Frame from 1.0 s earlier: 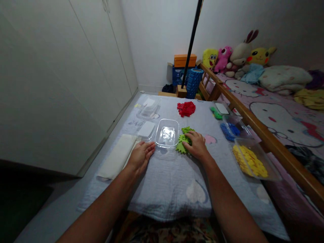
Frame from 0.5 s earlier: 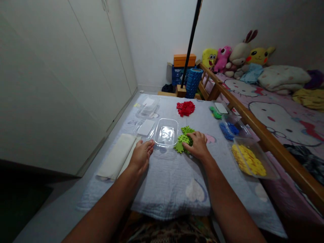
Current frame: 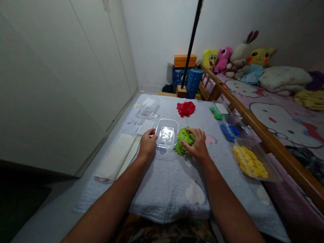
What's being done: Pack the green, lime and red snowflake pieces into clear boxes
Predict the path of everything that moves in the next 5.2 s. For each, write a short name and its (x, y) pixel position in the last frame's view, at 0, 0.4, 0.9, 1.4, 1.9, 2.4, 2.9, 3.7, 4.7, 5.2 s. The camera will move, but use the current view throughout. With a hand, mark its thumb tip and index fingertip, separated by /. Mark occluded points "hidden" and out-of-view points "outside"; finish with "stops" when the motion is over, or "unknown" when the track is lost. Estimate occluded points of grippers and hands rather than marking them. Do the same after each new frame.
round lime snowflake piece: (183, 136) (170, 143) (164, 143) (164, 143) (164, 143) (164, 143) hidden hidden hidden hidden
round lime snowflake piece: hidden hidden hidden (181, 146) (183, 142) (181, 137) (168, 145) (167, 144) (167, 144) hidden
round lime snowflake piece: hidden hidden hidden hidden hidden hidden hidden (194, 141) (182, 134) (170, 144)
right hand: (182, 140)/(184, 132) (169, 146)/(169, 141) (183, 138)/(179, 136) (180, 154)/(179, 143) (182, 147)/(181, 135) (181, 143)/(181, 135) (171, 149)/(168, 144) (195, 141)/(194, 138) (190, 134)/(188, 135) (181, 138)/(179, 137)

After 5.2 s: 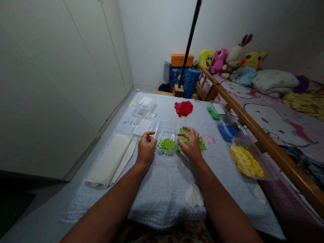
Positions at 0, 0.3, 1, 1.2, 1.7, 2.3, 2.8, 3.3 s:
round lime snowflake piece: hidden (186, 142) (185, 136) (172, 141) (165, 146) stops
square lime snowflake piece: hidden hidden hidden hidden hidden (197, 143) (191, 134) (171, 135)
right hand: (180, 139)/(177, 138) (190, 138)/(191, 136) (184, 141)/(185, 132) (173, 146)/(173, 138) (169, 144)/(169, 140) (197, 148)/(195, 140) (189, 140)/(189, 130) (168, 136)/(169, 133)

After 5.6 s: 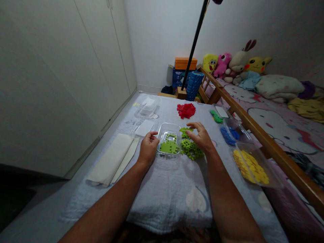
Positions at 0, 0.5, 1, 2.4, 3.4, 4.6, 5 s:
lime snowflake piece: (185, 132) (173, 137) (171, 138) hidden hidden hidden hidden
lime snowflake piece: hidden hidden (190, 134) (171, 130) (170, 132) hidden hidden
lime snowflake piece: hidden hidden hidden hidden (187, 134) (170, 134) (170, 136)
right hand: (186, 131)/(185, 127) (174, 137)/(173, 132) (190, 135)/(189, 131) (175, 127)/(173, 127) (186, 137)/(188, 132) (166, 133)/(169, 130) (189, 139)/(188, 135)

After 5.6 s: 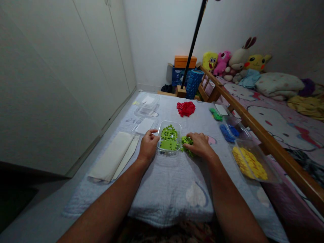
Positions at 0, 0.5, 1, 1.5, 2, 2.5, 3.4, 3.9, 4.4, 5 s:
lime lattice snowflake piece: (186, 141) (180, 134) (169, 142) (169, 143) stops
lime snowflake piece: hidden hidden hidden hidden hidden hidden (193, 143) (195, 142) (186, 132) (174, 133)
right hand: (185, 144)/(186, 139) (181, 140)/(180, 134) (169, 146)/(167, 141) (177, 148)/(171, 144) (172, 147)/(167, 147) (193, 136)/(188, 133) (194, 137)/(192, 137) (194, 147)/(192, 139) (183, 134)/(183, 130) (173, 137)/(170, 132)

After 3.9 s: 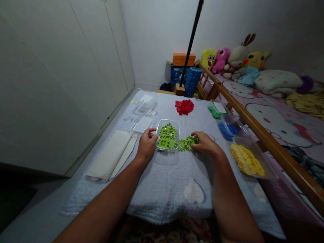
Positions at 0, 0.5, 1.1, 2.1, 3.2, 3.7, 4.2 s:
lime snowflake piece: (194, 140) (184, 130) (172, 131) (171, 134) hidden hidden hidden
lime snowflake piece: (187, 144) hidden hidden (190, 142) (171, 139) stops
right hand: (193, 145)/(191, 137) (181, 132)/(181, 128) (171, 135)/(168, 131) (191, 146)/(188, 137) (171, 145)/(166, 135) (187, 137)/(184, 132) (182, 151)/(182, 142)

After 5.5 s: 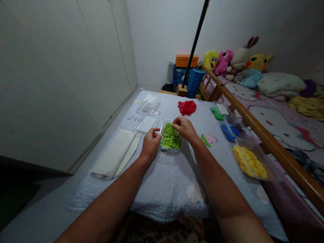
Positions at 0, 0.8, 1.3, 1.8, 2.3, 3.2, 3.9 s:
open-frame lime snowflake piece: hidden (191, 135) (191, 133) (183, 126) (173, 132) stops
triangular lime snowflake piece: (205, 140) (205, 140) (205, 140) (205, 140) (205, 140) (203, 139) (190, 133)
right hand: (173, 126)/(174, 126) (191, 137)/(190, 132) (190, 136)/(189, 135) (187, 124)/(186, 121) (179, 128)/(177, 127) (201, 142)/(200, 138) (189, 132)/(187, 129)

